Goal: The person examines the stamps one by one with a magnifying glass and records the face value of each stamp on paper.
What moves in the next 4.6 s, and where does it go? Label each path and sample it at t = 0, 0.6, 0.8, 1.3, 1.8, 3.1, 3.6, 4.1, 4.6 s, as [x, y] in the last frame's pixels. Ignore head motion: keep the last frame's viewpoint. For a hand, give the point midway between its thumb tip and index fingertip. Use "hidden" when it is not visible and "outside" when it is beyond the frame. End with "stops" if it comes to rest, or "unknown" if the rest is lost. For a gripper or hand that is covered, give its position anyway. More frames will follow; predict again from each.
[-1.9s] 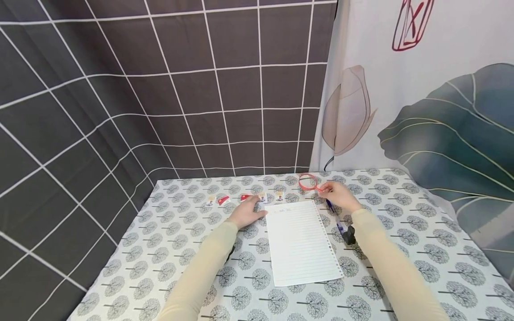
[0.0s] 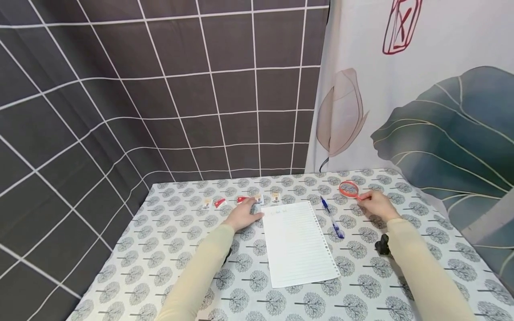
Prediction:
right hand: [365, 201] [365, 201] [365, 200] [364, 201] [364, 201] [365, 199] [347, 192] [334, 203] [328, 205]

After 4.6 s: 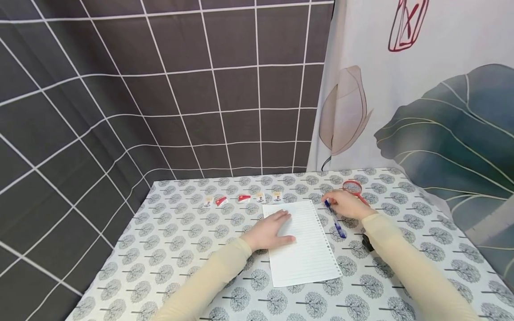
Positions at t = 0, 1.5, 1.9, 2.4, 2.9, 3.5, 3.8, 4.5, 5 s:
blue ballpoint pen: [335, 219] [316, 207] [317, 201] [318, 176] [316, 178] [315, 191] [313, 193] stops
right hand: [330, 205] [335, 205] [337, 206] [326, 195] [316, 197] [305, 202] [303, 203] stops

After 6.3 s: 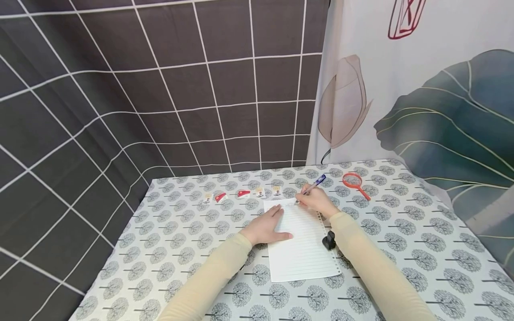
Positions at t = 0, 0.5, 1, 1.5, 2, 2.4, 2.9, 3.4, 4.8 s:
blue ballpoint pen: [312, 188] [312, 187] [313, 187] [314, 187] [313, 187] [313, 187] [312, 187] [313, 187] [322, 186]

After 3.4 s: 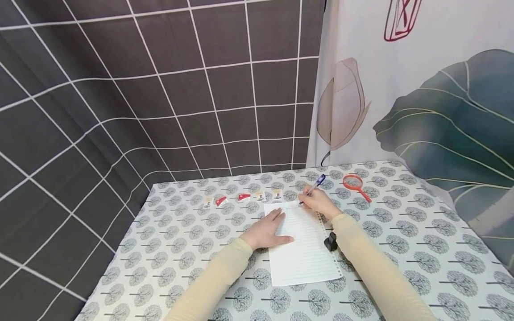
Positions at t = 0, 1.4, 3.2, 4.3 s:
blue ballpoint pen: [313, 189] [322, 188] [342, 200] [340, 217]
right hand: [306, 198] [312, 197] [334, 192] [334, 204]

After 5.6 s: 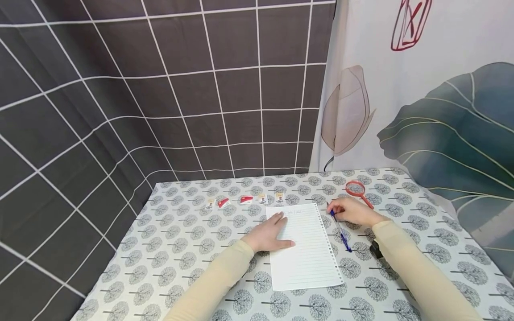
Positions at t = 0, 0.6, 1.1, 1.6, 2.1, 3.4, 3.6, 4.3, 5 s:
right hand: [335, 216] [336, 217] [337, 217] [336, 218] [337, 215] [382, 208] [380, 209] [373, 209] [374, 208]

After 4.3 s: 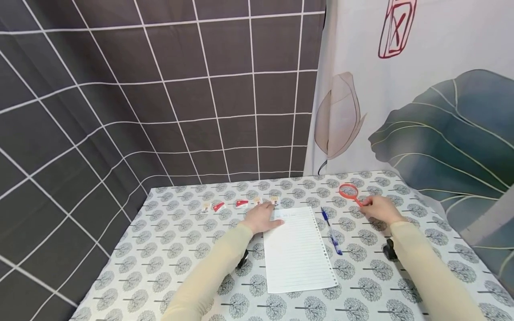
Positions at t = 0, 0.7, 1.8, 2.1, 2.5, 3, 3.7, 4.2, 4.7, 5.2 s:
red magnifying glass: [352, 194] [351, 194] [333, 182] [322, 181] [310, 184] [294, 190] [285, 202] [284, 204] stops
right hand: [366, 210] [367, 210] [350, 196] [340, 195] [328, 197] [314, 201] [306, 209] [305, 212] stops

